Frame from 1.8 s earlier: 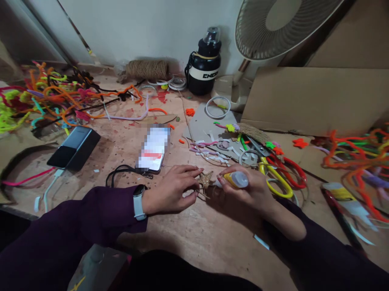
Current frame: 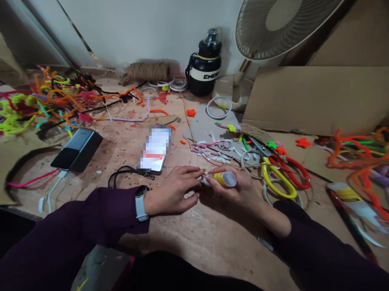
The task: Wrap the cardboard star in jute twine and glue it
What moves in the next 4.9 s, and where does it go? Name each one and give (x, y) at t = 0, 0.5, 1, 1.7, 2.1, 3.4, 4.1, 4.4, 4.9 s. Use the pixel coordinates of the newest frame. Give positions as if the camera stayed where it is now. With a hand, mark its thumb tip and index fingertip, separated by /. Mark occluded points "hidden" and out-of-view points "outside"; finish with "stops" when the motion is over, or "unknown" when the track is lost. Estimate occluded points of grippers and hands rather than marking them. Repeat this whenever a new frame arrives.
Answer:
small glue bottle with yellow label: (223, 179) (241, 167) (242, 151) (249, 143) stops
left hand: (197, 193)/(204, 190) (197, 194)/(202, 192) (197, 193)/(201, 192) (198, 194)/(207, 185) (196, 193)/(206, 178) (200, 193)/(208, 189) (199, 196)/(205, 193) stops
right hand: (209, 179)/(210, 176) (226, 164)/(228, 165) (251, 148)/(233, 148) (240, 147)/(247, 140) (253, 148)/(270, 130) (214, 202)/(212, 203) (214, 201)/(211, 203) (214, 200)/(212, 202) (217, 194)/(210, 192)

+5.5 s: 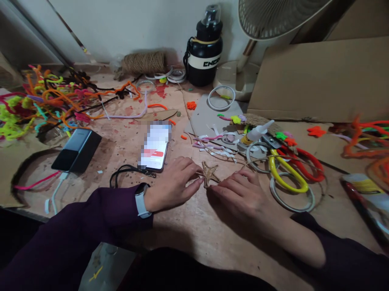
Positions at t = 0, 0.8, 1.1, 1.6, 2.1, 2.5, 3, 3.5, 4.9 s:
left hand: (202, 179)/(203, 173) (204, 180)/(203, 175) (203, 180)/(203, 174) (204, 180)/(203, 174) (204, 180)/(204, 175) (204, 180)/(204, 175) (204, 181)/(203, 175) (204, 180)/(204, 175) (203, 184)/(206, 181)
right hand: (216, 191)/(211, 191) (212, 191)/(206, 191) (215, 189)/(210, 190) (218, 178)/(213, 181) (215, 176)/(212, 176) (214, 182)/(211, 184) (212, 181)/(212, 182) stops

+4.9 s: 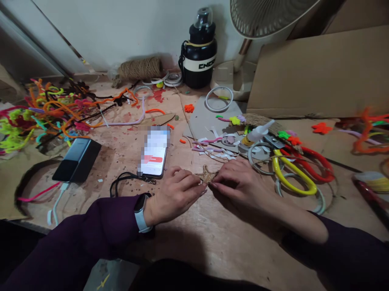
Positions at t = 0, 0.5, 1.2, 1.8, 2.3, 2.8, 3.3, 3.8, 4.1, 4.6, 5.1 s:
right hand: (212, 183)/(216, 186) (211, 182)/(214, 184) (215, 186)/(210, 188) (218, 189)/(210, 188) (218, 189)/(208, 188) (218, 189)/(209, 189) (218, 188)/(210, 188) (219, 187)/(210, 187) (219, 188)/(212, 188) (217, 191)/(212, 193) (220, 195)/(213, 194)

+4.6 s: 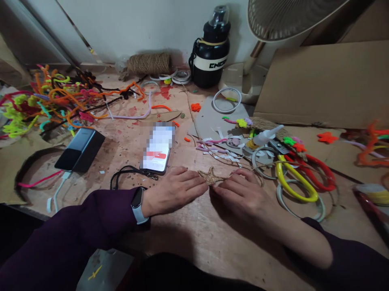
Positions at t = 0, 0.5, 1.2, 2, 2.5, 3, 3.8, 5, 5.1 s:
right hand: (220, 191)/(214, 193) (222, 195)/(216, 193) (224, 199)/(217, 194) (230, 190)/(222, 191) (223, 191)/(221, 191) (223, 182)/(225, 187) (216, 179)/(217, 182) (219, 174)/(220, 176) (220, 176)/(221, 180)

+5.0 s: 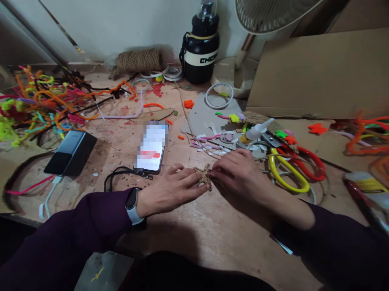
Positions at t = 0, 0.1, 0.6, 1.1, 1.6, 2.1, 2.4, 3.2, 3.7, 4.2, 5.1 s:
left hand: (197, 191)/(207, 186) (197, 191)/(207, 186) (195, 190)/(207, 186) (195, 191)/(207, 186) (193, 191)/(207, 186) (192, 193)/(201, 186) (192, 193)/(201, 186) (199, 201)/(206, 189) (203, 197)/(209, 187) (200, 200)/(210, 188) (200, 194)/(208, 186)
right hand: (213, 170)/(214, 172) (214, 172)/(215, 176) (216, 176)/(217, 179) (215, 215)/(208, 174) (213, 217)/(207, 175) (212, 214)/(207, 174) (212, 212)/(208, 173) (212, 210)/(207, 173) (212, 208)/(206, 173) (212, 206)/(206, 175) (212, 205)/(206, 174)

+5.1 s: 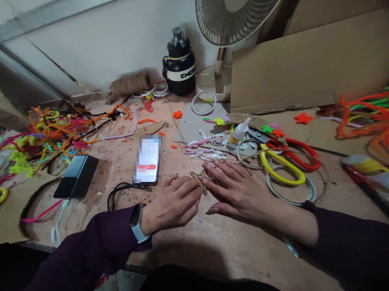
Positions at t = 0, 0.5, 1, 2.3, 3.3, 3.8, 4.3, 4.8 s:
twine-wrapped cardboard star: (200, 179) (202, 177) (200, 179) (201, 178) (203, 178) (207, 177) stops
left hand: (197, 199)/(203, 191) (200, 197)/(205, 189) (200, 187)/(195, 188) (199, 185)/(196, 188) (199, 188)/(200, 184) (209, 226)/(206, 183) (212, 226)/(207, 184) (211, 223)/(205, 183)
right hand: (211, 209)/(200, 179) (210, 211)/(203, 180) (209, 210)/(204, 181) (209, 210)/(204, 183) (216, 201)/(204, 186) (223, 193)/(210, 184) (221, 187)/(218, 186) (220, 189)/(213, 182)

